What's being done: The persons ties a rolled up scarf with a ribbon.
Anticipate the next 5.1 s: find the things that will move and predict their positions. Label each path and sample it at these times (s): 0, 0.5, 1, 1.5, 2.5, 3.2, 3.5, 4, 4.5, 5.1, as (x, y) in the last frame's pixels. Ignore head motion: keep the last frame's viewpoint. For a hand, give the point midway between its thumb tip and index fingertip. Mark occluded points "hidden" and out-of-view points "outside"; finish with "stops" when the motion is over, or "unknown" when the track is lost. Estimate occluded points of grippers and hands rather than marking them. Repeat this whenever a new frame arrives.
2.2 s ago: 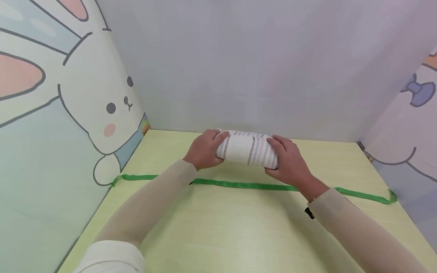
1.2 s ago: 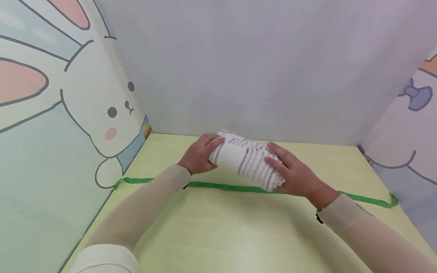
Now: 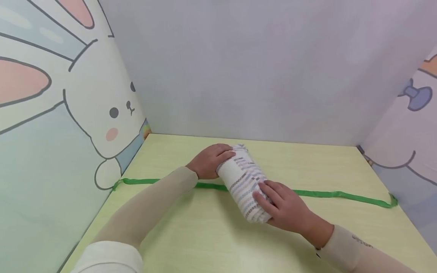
left hand: (231, 165) (238, 163) (242, 157) (244, 161) (242, 158) (225, 165) (223, 176) (219, 187) (218, 185) (214, 186)
right hand: (258, 207) (255, 209) (252, 203) (249, 205) (248, 211) (276, 178) (275, 186) (276, 195) (278, 195) (281, 193)

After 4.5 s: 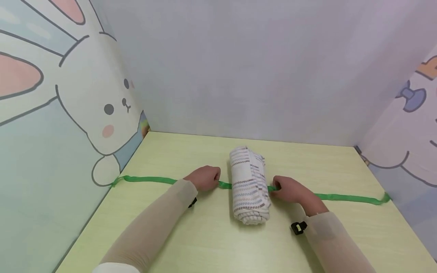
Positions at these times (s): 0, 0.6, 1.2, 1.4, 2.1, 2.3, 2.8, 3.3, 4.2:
green ribbon: (227, 186) (227, 184) (226, 182) (226, 179) (227, 176) (228, 178) (229, 174) (230, 170) (234, 172)
left hand: (216, 184) (213, 186) (203, 176) (207, 174) (216, 169) (219, 169) (227, 169) (230, 171) (231, 181)
right hand: (276, 194) (279, 192) (280, 181) (277, 178) (272, 175) (270, 172) (270, 172) (273, 180) (267, 170)

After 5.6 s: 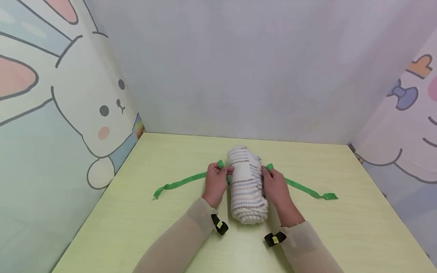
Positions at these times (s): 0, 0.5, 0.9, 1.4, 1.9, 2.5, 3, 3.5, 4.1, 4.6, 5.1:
green ribbon: (222, 165) (226, 176) (227, 174) (227, 173) (230, 169) (232, 160) (240, 159) (249, 162) (247, 162) (246, 162) (246, 166)
left hand: (226, 168) (227, 166) (225, 163) (225, 159) (231, 156) (238, 158) (247, 158) (252, 160) (250, 165) (246, 167) (239, 164)
right hand: (264, 171) (268, 168) (270, 164) (270, 162) (268, 161) (261, 162) (254, 166) (250, 167) (247, 169) (248, 168) (256, 166)

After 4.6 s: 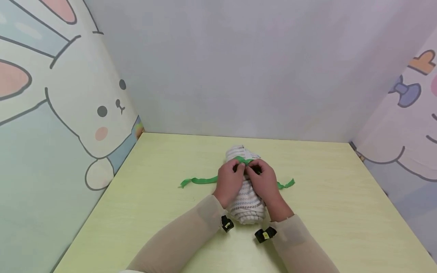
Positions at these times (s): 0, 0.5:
right hand: (247, 168) (256, 165)

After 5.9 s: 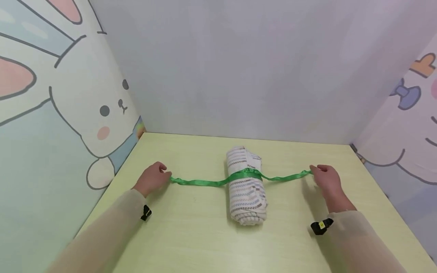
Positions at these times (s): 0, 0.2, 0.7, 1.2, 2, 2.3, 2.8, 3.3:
left hand: (165, 173) (169, 169) (206, 169) (228, 172) (232, 180) (231, 179) (229, 180) (224, 178)
right hand: (319, 167) (305, 167) (269, 170) (258, 170) (257, 171) (258, 167) (261, 176) (269, 173)

